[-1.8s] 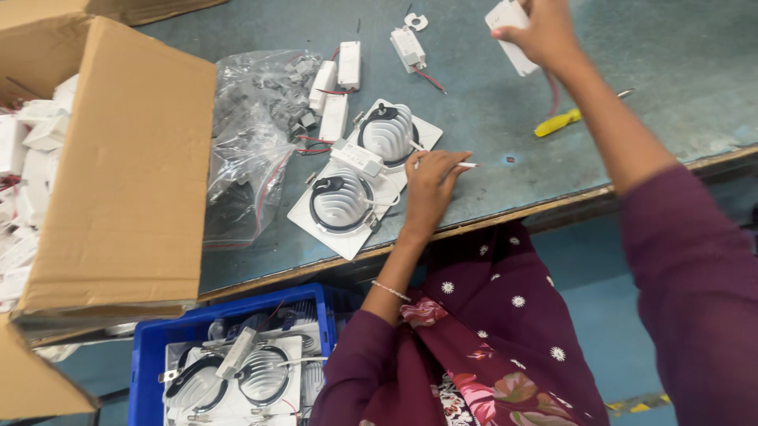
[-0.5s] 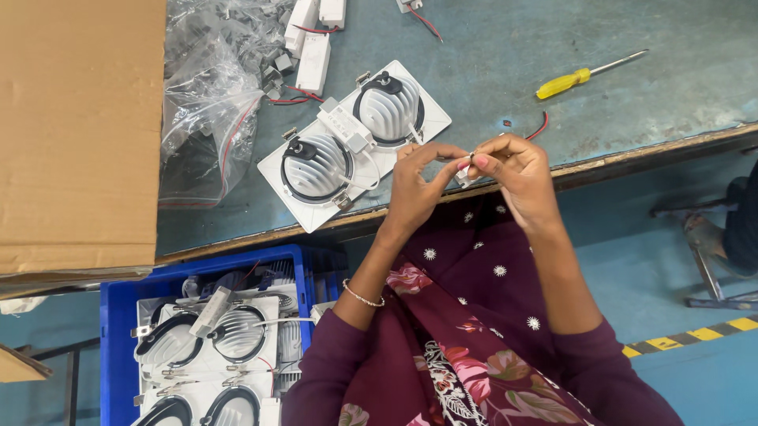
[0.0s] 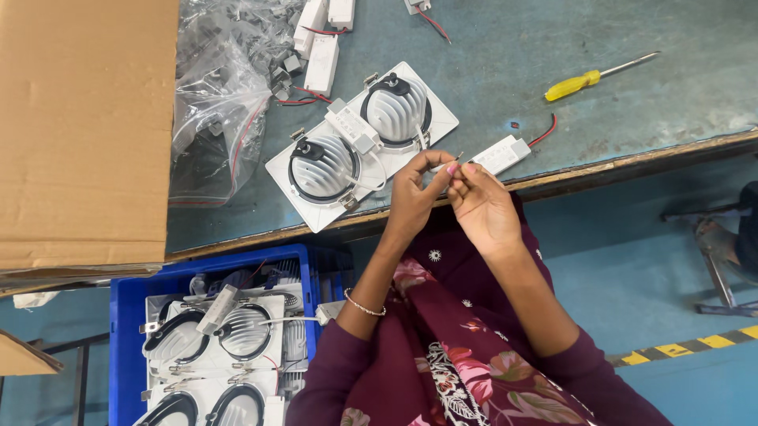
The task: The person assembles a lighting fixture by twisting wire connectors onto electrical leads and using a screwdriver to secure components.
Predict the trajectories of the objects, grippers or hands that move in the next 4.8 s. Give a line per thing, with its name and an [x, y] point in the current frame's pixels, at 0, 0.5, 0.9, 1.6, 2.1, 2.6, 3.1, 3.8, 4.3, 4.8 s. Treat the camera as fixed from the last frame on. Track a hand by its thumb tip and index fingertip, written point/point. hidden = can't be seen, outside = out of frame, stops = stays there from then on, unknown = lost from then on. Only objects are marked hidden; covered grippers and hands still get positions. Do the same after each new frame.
left hand: [450, 168]/[452, 163] [446, 170]/[448, 172] [448, 180]/[449, 176] [448, 178]/[449, 174] [448, 181]/[448, 181] [446, 189]/[446, 190] [444, 187]/[442, 190] [443, 187]/[444, 189] [444, 184]/[447, 187] [458, 181]/[460, 174]
right hand: [474, 168]/[470, 169] [460, 176]/[463, 169] [462, 187]/[463, 187] [464, 181]/[467, 181] [477, 176]/[479, 170] [464, 192]/[465, 186] [468, 184]/[468, 178] [479, 175]/[488, 182] [467, 180]/[466, 177] [476, 184]/[473, 174]

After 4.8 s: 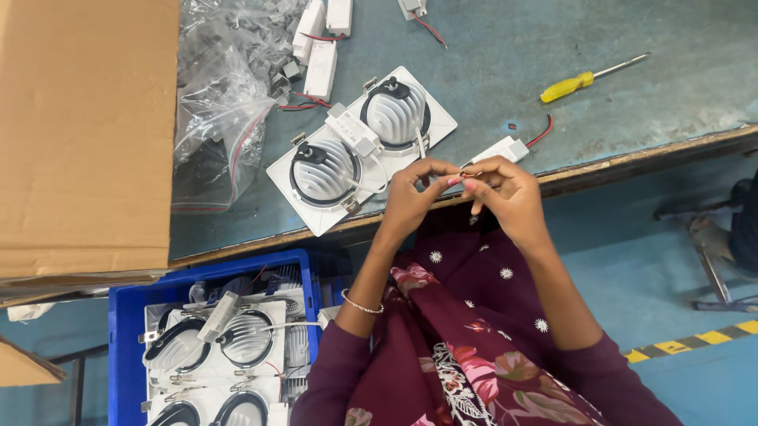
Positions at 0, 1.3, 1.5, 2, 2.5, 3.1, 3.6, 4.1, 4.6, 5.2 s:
white LED driver with red leads: [499, 154] [499, 154] [499, 154] [469, 170] stops
yellow-handled screwdriver: [585, 79] [563, 94] [539, 140] [531, 159] [517, 159] [503, 141] [498, 137] [498, 138] [495, 139] [526, 146]
left hand: [453, 180]/[455, 173] [440, 188]/[438, 187] [442, 190]/[438, 188] [446, 187]/[441, 183] [448, 185]/[444, 183] [450, 187]/[446, 185] [450, 189]/[446, 186] [449, 189]/[444, 186] [451, 189]/[447, 185] [456, 172]/[452, 165]
right hand: [472, 183]/[468, 173] [556, 103]/[557, 93] [520, 147]/[528, 125] [520, 162]/[517, 167] [591, 139]/[544, 176] [545, 116]/[525, 165] [532, 105]/[522, 152] [533, 107]/[521, 155] [525, 106]/[515, 150] [574, 103]/[548, 143]

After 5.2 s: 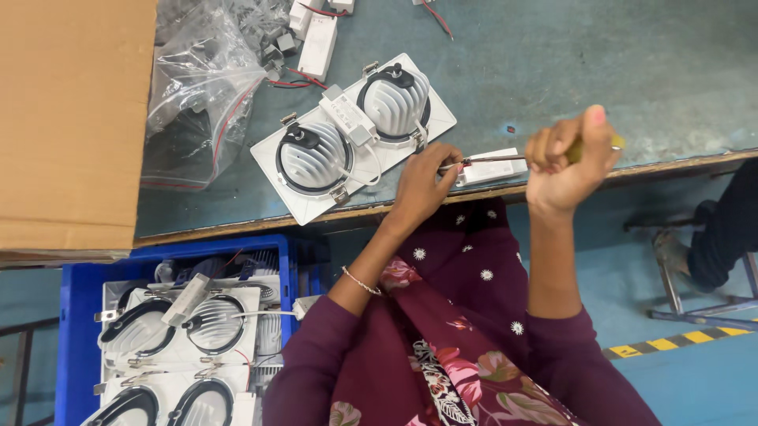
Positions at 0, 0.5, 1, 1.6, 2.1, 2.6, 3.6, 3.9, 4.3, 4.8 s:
yellow-handled screwdriver: [552, 153] [547, 156] [534, 156] [522, 140] [521, 132] [520, 128] [526, 129] [539, 136] [532, 137] [524, 132]
right hand: [601, 111]/[566, 149] [603, 126]/[579, 169] [554, 138]/[553, 175] [526, 108]/[536, 153] [524, 92]/[534, 141] [516, 88]/[529, 135] [531, 90]/[538, 139] [554, 98]/[555, 146] [545, 98]/[548, 145] [525, 92]/[535, 141]

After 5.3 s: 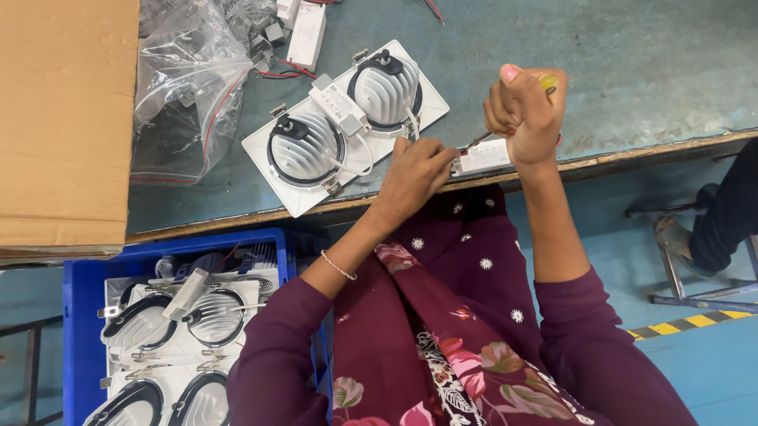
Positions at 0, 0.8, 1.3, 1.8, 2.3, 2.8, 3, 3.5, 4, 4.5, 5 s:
yellow-handled screwdriver: [514, 112] [515, 114] [516, 114] [514, 115] [515, 117] [512, 117] [510, 118] [511, 119] [607, 111] [587, 94] [561, 91]
left hand: [450, 165]/[455, 156] [452, 165]/[456, 151] [453, 164]/[453, 150] [452, 166]/[460, 151] [452, 162]/[454, 153] [451, 159]/[450, 148] [452, 159]/[449, 148] [455, 157]/[451, 153] [464, 151]/[460, 149] [373, 126]/[367, 97] [253, 38]/[256, 37]
right hand: [511, 70]/[529, 119] [512, 70]/[528, 121] [514, 70]/[528, 121] [509, 75]/[524, 123] [508, 76]/[522, 125] [505, 78]/[519, 126] [506, 79]/[519, 126] [509, 81]/[522, 127] [685, 97]/[648, 110] [599, 86]/[638, 85] [575, 84]/[593, 86]

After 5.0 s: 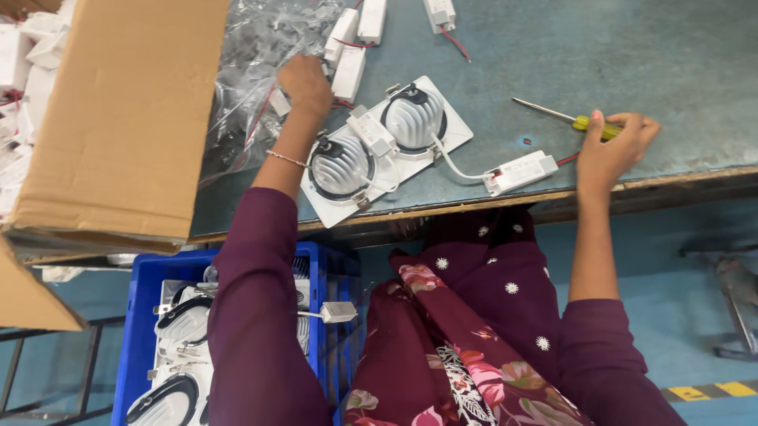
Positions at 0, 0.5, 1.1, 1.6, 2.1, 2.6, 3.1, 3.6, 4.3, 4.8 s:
white LED driver with red leads: [521, 173] [521, 173] [521, 173] [506, 178] [499, 172] [487, 178] [480, 178] [481, 169] [505, 173] [506, 184]
small grey terminal cover: hidden hidden [498, 190] [500, 180] [493, 164] [495, 177] [489, 180] [491, 184] [498, 184] [505, 185]
left hand: [311, 75]/[313, 74] [309, 73]/[312, 73] [480, 198]/[483, 185] [472, 191]/[470, 185] [476, 191]/[470, 188] [475, 190]/[470, 187] [477, 189]/[472, 187] [478, 188]/[473, 186] [485, 186]/[483, 166] [498, 192]/[492, 176]
right hand: [596, 117]/[614, 119] [612, 120]/[624, 117] [502, 196]/[502, 173] [499, 191]/[500, 167] [484, 170]/[501, 156] [494, 188]/[491, 166] [499, 186]/[487, 168] [501, 186]/[493, 175] [505, 194]/[499, 176] [497, 198]/[513, 179]

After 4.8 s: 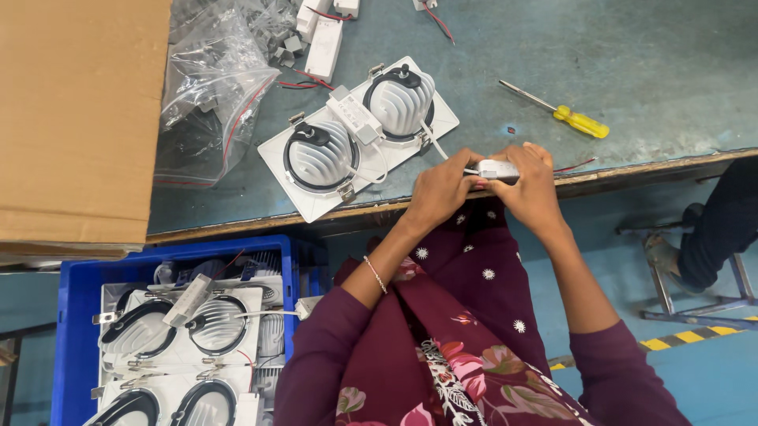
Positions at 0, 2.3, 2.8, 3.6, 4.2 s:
white LED driver with red leads: [507, 170] [354, 132] [351, 132] [345, 131] [394, 12]
white twin downlight fixture: [359, 137] [371, 129] [356, 138] [375, 154] [400, 70]
left hand: [483, 177]/[476, 160] [391, 158]/[374, 139] [398, 184]/[382, 158] [376, 202]/[374, 181] [413, 90]/[416, 71]
right hand: [481, 183]/[497, 163] [437, 107]/[450, 115] [440, 128]/[447, 129] [461, 185]/[441, 143] [518, 77]/[503, 90]

